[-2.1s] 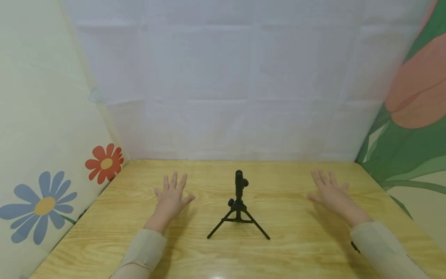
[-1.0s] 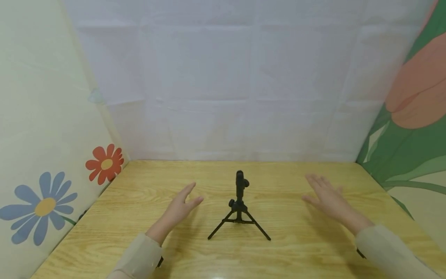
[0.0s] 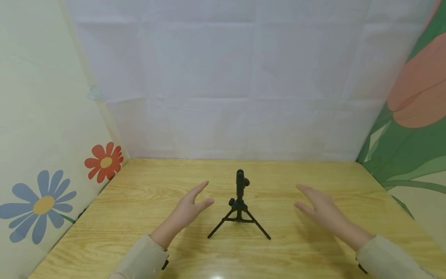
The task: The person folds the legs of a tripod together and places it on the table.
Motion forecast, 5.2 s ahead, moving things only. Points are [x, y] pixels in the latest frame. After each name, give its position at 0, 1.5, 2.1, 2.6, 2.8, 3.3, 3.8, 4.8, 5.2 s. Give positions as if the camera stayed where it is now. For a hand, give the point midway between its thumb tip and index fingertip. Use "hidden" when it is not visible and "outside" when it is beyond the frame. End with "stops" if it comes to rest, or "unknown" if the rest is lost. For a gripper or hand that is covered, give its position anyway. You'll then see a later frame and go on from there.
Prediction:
right hand: [288, 194] [263, 212] [256, 215] [252, 215] [250, 216] [246, 219] [245, 220] [245, 224] [247, 227]

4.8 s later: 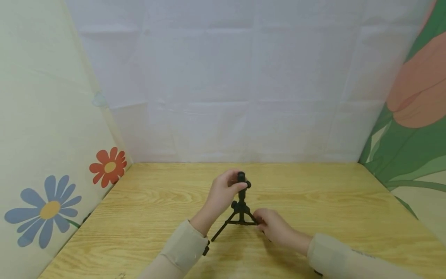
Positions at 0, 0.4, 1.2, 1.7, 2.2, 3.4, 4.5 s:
right hand: [247, 225] [249, 228] [245, 225] [246, 225] [246, 222] [239, 213] [240, 212]

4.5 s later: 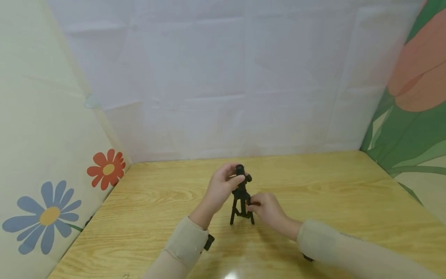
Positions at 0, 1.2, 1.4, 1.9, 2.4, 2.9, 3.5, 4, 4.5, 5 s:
left hand: [237, 171] [236, 171] [234, 178] [226, 195] [239, 208] [241, 213] [235, 209] stops
right hand: [239, 208] [237, 199] [237, 199] [237, 199] [243, 202] [247, 204] [247, 209] [245, 208] [244, 206] [241, 206]

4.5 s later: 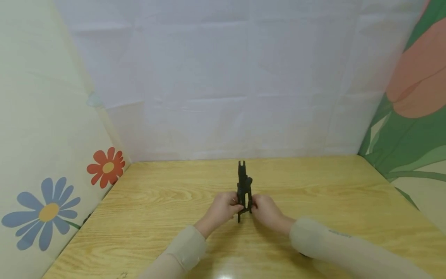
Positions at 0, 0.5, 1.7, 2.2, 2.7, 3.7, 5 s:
left hand: [235, 206] [236, 207] [235, 204] [237, 200] [229, 199] [237, 207] [237, 207]

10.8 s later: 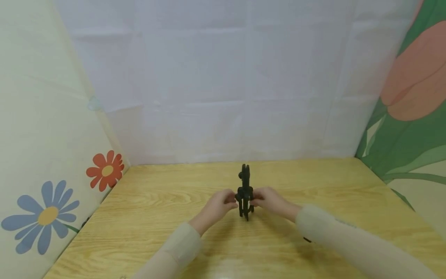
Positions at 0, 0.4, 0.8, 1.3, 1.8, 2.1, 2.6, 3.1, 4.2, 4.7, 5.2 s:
left hand: [231, 202] [228, 207] [232, 208] [239, 206] [238, 206] [237, 206] [236, 205] [236, 205] [235, 205] [237, 209] [235, 198]
right hand: [241, 202] [245, 207] [246, 210] [244, 208] [245, 209] [252, 215] [251, 214] [248, 211] [242, 215] [246, 207] [244, 205]

